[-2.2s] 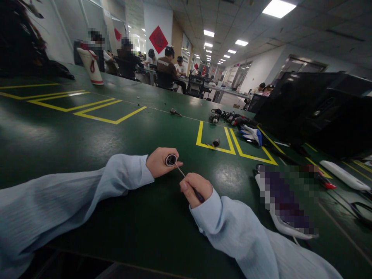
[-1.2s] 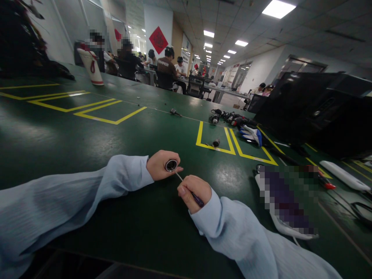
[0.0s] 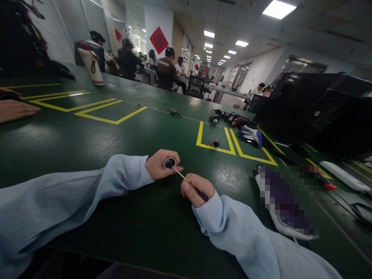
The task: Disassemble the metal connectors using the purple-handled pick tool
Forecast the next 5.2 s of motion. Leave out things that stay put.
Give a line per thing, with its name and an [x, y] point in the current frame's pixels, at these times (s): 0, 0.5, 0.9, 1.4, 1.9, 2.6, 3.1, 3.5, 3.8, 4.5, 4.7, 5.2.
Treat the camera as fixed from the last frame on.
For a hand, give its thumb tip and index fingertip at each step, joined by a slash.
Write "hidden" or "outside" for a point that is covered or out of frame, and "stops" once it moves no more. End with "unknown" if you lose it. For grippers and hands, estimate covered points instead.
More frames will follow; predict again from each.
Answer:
purple-handled pick tool: [189, 183] [189, 182] [192, 183] [193, 182] [194, 180] [197, 180] [196, 181] stops
cylindrical metal connector: [169, 164] [167, 164] [170, 163] [167, 155] [179, 136] [212, 134] [215, 139] [217, 140] [211, 138] stops
left hand: [183, 170]/[174, 170] [182, 172]/[172, 170] [183, 170]/[173, 169] [182, 159]/[174, 158] [189, 140]/[182, 136] [216, 140]/[217, 136] [216, 137]/[218, 135] [215, 136]/[218, 135] [213, 135]/[215, 129] [207, 139]/[209, 133] stops
right hand: [183, 185]/[183, 197] [185, 184]/[183, 197] [187, 183]/[186, 196] [188, 186]/[186, 197] [189, 185]/[186, 194] [191, 185]/[189, 194] [190, 187]/[188, 195] stops

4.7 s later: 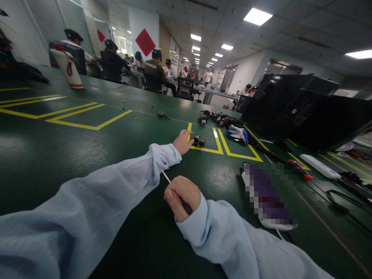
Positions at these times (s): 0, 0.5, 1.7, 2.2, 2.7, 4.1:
purple-handled pick tool: [174, 188] [173, 188] [172, 193] [181, 179] [178, 179] [185, 174]
cylindrical metal connector: [201, 143] [201, 143] hidden [157, 169] [149, 165] [153, 169]
left hand: [192, 140]/[193, 134] [193, 141]/[194, 136] [201, 184]/[198, 177] [161, 180]/[167, 179] [151, 176]/[163, 172] [156, 169]/[160, 161]
right hand: [167, 195]/[166, 204] [166, 195]/[165, 205] [166, 200]/[166, 209] [177, 179]/[173, 192] [170, 180]/[171, 182] [178, 163]/[178, 181]

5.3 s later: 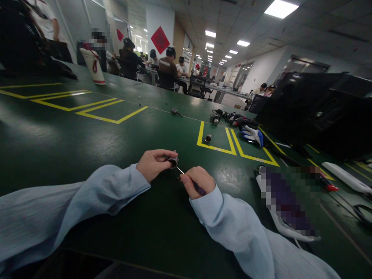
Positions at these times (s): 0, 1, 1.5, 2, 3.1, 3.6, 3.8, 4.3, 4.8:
purple-handled pick tool: [189, 180] [199, 181] [199, 177] [191, 177] [186, 183] [186, 182] [186, 182] [189, 185] [197, 184]
right hand: [182, 177]/[182, 183] [193, 168]/[192, 188] [195, 164]/[196, 182] [184, 176]/[183, 183] [178, 182]/[180, 189] [178, 181]/[180, 188] [180, 181]/[180, 188] [180, 175]/[179, 192] [188, 172]/[192, 191]

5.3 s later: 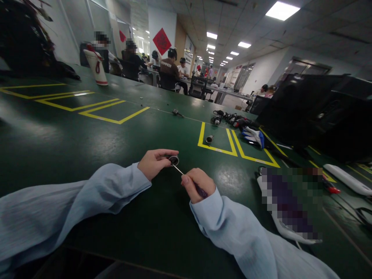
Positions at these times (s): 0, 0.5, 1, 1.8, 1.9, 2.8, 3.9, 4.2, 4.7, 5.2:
right hand: [185, 179]/[183, 186] [179, 180]/[180, 186] stops

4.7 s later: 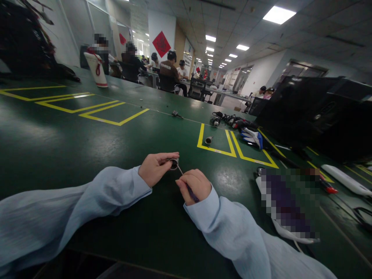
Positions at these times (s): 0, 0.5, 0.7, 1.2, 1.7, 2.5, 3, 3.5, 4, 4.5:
purple-handled pick tool: [187, 182] [186, 182] [185, 182] [186, 190] [186, 194] [186, 191] [184, 190] [183, 192] [190, 192] [201, 183]
cylindrical metal connector: [208, 140] [208, 140] [208, 140] [208, 140] [208, 140] [208, 140] [208, 140] [209, 139] [198, 140] [179, 180]
cylindrical metal connector: [173, 164] [174, 164] [174, 164] [173, 163] [192, 132] [209, 132] [155, 129] [152, 131] stops
left hand: [175, 162]/[181, 157] [176, 163]/[180, 157] [176, 163]/[180, 157] [174, 162]/[179, 158] [192, 132]/[195, 127] [206, 135]/[212, 128] [152, 128]/[154, 127] [207, 142]/[209, 134] [203, 144]/[200, 141] [184, 192]/[185, 183]
right hand: [178, 182]/[178, 185] [178, 182]/[178, 187] [178, 183]/[177, 186] [178, 192]/[178, 198] [179, 197]/[178, 200] [180, 202]/[180, 200] [176, 199]/[178, 199] [176, 201]/[176, 200] [183, 201]/[182, 200] [195, 184]/[192, 188]

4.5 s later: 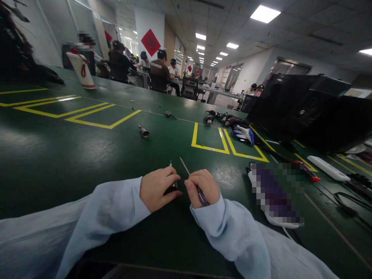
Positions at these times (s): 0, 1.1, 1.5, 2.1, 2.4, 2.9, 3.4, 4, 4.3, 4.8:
purple-handled pick tool: [194, 181] [187, 169] [196, 159] [193, 193] [192, 194] [191, 196] [192, 188] [186, 187] [181, 191] [177, 195]
cylindrical metal connector: [174, 180] [171, 179] [169, 169] [169, 167] [170, 168] [170, 169] [168, 168] [168, 168] [165, 169] [163, 169]
left hand: [179, 191]/[180, 183] [168, 186]/[179, 182] [169, 176]/[174, 164] [169, 173]/[173, 161] [170, 175]/[173, 162] [170, 176]/[173, 163] [169, 172]/[173, 161] [170, 173]/[172, 161] [169, 172]/[171, 163] [168, 172]/[169, 164]
right hand: [188, 182]/[185, 186] [183, 162]/[180, 171] [190, 155]/[191, 162] [179, 180]/[194, 198] [178, 182]/[193, 200] [174, 187]/[192, 204] [180, 174]/[191, 195] [174, 188]/[181, 195] [168, 194]/[176, 200] [163, 197]/[174, 202]

